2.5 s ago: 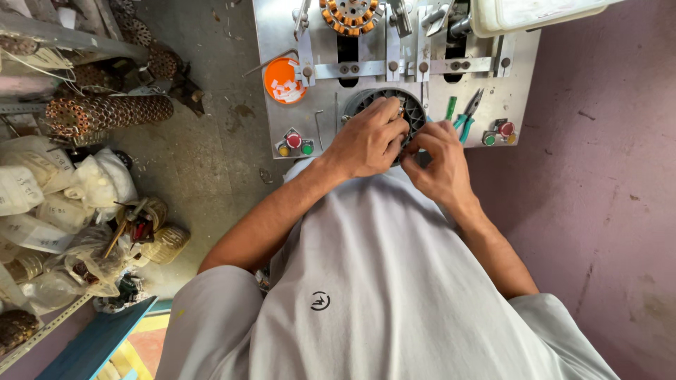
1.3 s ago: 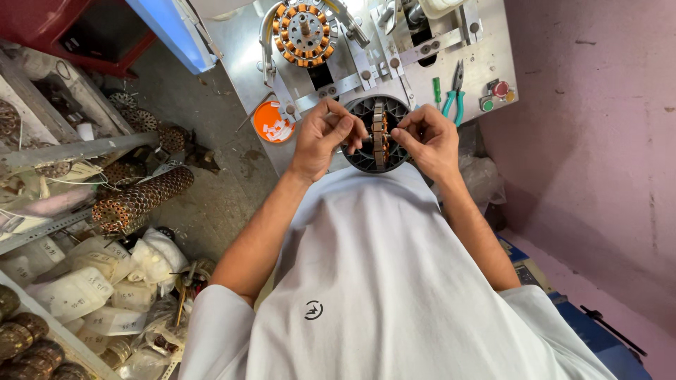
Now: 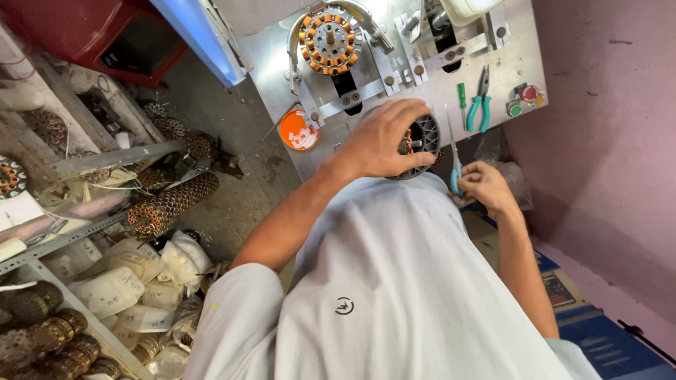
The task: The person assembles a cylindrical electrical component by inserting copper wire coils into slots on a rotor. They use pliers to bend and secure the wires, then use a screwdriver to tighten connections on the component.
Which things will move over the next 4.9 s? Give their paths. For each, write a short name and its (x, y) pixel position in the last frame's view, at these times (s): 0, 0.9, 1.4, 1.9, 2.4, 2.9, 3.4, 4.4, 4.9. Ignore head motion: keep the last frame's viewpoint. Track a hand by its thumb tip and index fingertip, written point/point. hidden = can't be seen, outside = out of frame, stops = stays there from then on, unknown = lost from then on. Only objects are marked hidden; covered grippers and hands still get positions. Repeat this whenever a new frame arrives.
copper-wound stator with steel shaft: (407, 142) (412, 141) (412, 146) (410, 147) (413, 147) (418, 126) stops
blue-handled scissors: (454, 160) (454, 207) (453, 197) (455, 194) (453, 193) (442, 119) (470, 89) stops
left hand: (429, 160)/(421, 113) (423, 121)/(419, 121) (428, 120)/(421, 120) (430, 119)/(423, 120) (432, 121)/(424, 117) (423, 120)/(421, 123) (401, 168)/(399, 172) (354, 177)/(356, 177) (364, 161)/(362, 162)
right hand: (456, 181)/(459, 173) (462, 235)/(455, 230) (460, 223)/(454, 220) (465, 220)/(457, 221) (459, 218)/(455, 219) (441, 140)/(456, 131) (419, 169)/(398, 165) (366, 177)/(362, 171) (375, 180)/(352, 175)

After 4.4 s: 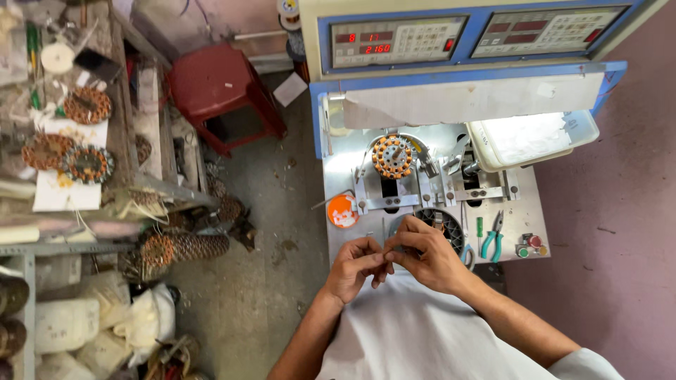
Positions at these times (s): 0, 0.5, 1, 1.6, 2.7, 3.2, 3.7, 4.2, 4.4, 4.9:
copper-wound stator with steel shaft: (437, 229) (437, 229) (437, 229) (437, 229) (437, 229) (437, 229) (437, 229) (437, 229) (462, 215) (460, 222)
left hand: (380, 257)/(380, 259) (388, 249)/(384, 251) (395, 253)/(394, 250) (395, 251)/(395, 250) (405, 216)/(403, 214) (544, 137)/(570, 124) (516, 131)/(545, 107) (432, 220)/(437, 200) (441, 234)/(443, 212) (428, 240)/(430, 238)
right hand: (391, 258)/(389, 252) (399, 262)/(382, 251) (410, 266)/(411, 260) (406, 254)/(408, 250) (488, 173)/(491, 167) outside outside (493, 241)/(508, 236) (454, 245)/(481, 211) (445, 256)/(455, 232)

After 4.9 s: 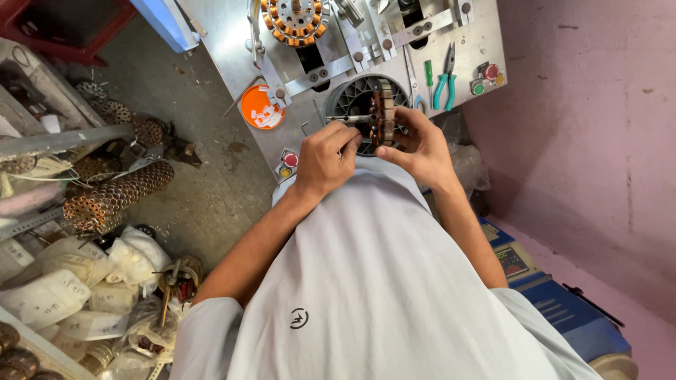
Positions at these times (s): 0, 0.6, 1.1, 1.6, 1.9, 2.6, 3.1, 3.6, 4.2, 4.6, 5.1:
copper-wound stator with steel shaft: (382, 117) (357, 121) (373, 114) (367, 132) (372, 121) (381, 120) (378, 123) (378, 118) stops
green-handled screwdriver: (428, 76) (428, 76) (436, 69) (465, 69) (434, 121) (413, 116) (421, 100) (405, 121) (465, 100) (458, 131) (406, 151)
small white insulation paper piece: hidden hidden hidden hidden hidden hidden hidden hidden hidden (267, 105) (370, 142)
left hand: (356, 138)/(358, 134) (331, 140)/(329, 141) (349, 132)/(348, 110) (380, 157)/(377, 84) (380, 151)/(381, 84) (378, 125)/(380, 100) (375, 119)/(383, 100) (360, 113)/(353, 93) (260, 113)/(260, 106) (266, 100)/(259, 102) (365, 145)/(363, 136)
right hand: (378, 152)/(390, 113) (354, 163)/(366, 113) (428, 79)/(441, 63) (469, 67)/(481, 63) (413, 120)/(451, 102) (402, 116)/(418, 105) (402, 106)/(430, 78) (397, 118)/(411, 101) (441, 100)/(485, 79) (465, 100)/(466, 85) (376, 144)/(380, 135)

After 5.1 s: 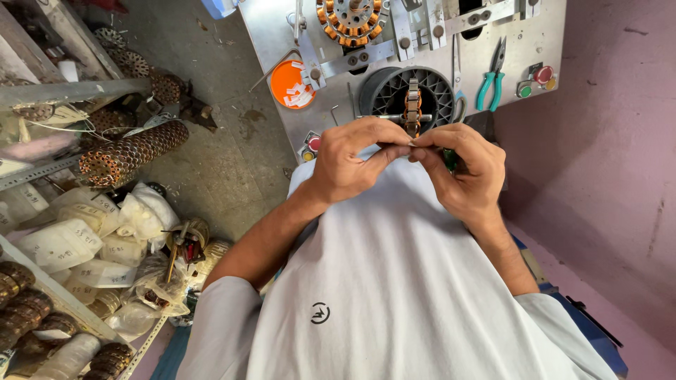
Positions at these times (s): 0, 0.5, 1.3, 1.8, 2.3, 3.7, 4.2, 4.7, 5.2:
green-handled screwdriver: (449, 158) (443, 157) (475, 146) (471, 140) (486, 147) hidden hidden (398, 16) hidden
small white insulation paper piece: (411, 144) (425, 137) (443, 127) (439, 123) (452, 130) hidden hidden hidden hidden
left hand: (405, 147)/(406, 137) (406, 141)/(411, 137) (328, 110)/(314, 114) (319, 134)/(299, 133) outside outside (341, 3)/outside (354, 13)/outside (352, 10)/outside
right hand: (416, 146)/(423, 137) (423, 140)/(427, 135) (439, 132)/(455, 125) (438, 131)/(452, 122) (451, 135)/(462, 126) outside outside (381, 35)/outside outside

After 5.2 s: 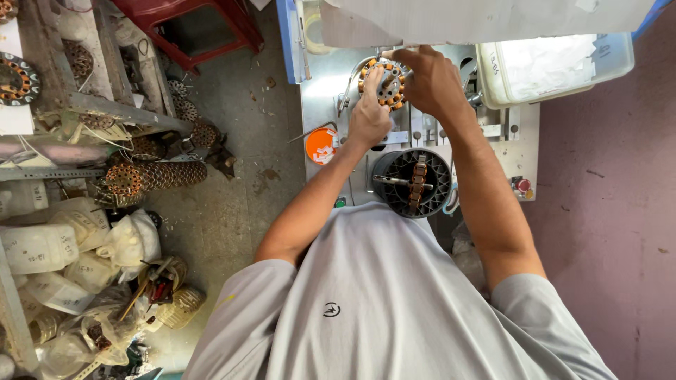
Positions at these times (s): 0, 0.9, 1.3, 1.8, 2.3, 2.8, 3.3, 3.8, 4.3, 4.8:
copper-wound stator with steel shaft: (417, 184) (417, 184) (417, 184) (417, 184) (417, 184) (417, 184) (431, 178) (432, 177) (430, 177) (426, 174)
green-handled screwdriver: hidden hidden hidden hidden hidden (480, 164) (462, 198) (460, 199) (471, 183) (463, 175)
small white insulation paper piece: hidden hidden hidden hidden hidden (442, 164) (443, 177) (441, 175) (438, 179) hidden
left hand: (381, 107)/(372, 65) (341, 193)/(329, 185) (340, 204)/(330, 186) (342, 206)/(328, 188) (343, 207)/(329, 188) (388, 182)/(386, 163) (424, 177)/(448, 159) (430, 178)/(446, 159) (427, 175)/(442, 157) (424, 172)/(438, 154)
right hand: (415, 78)/(393, 55) (395, 86)/(382, 63) (391, 82)/(382, 60) (401, 72)/(380, 57) (398, 75)/(379, 59) (447, 155)/(452, 147) (444, 182)/(451, 175) (441, 180)/(447, 175) (441, 182)/(446, 173) (437, 178)/(445, 171)

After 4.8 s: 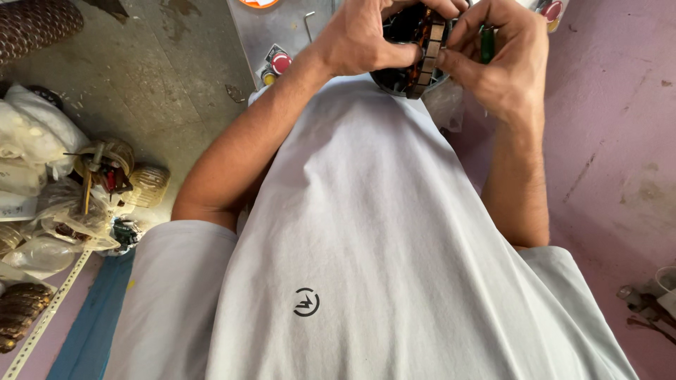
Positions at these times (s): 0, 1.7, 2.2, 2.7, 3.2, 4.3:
copper-wound stator with steel shaft: (427, 53) (438, 63) (435, 64) (440, 64) (440, 63) (447, 51)
green-handled screwdriver: (486, 45) (524, 75) (519, 65) (514, 55) (488, 70) hidden
left hand: (424, 53)/(451, 16) (440, 51)/(441, 40) (433, 49)/(436, 40) (440, 51)/(457, 30) (434, 45)/(444, 20) outside
right hand: (442, 52)/(458, 40) (501, 63)/(542, 64) (488, 45)/(548, 33) (489, 54)/(548, 31) (469, 59)/(520, 44) (486, 93)/(476, 79)

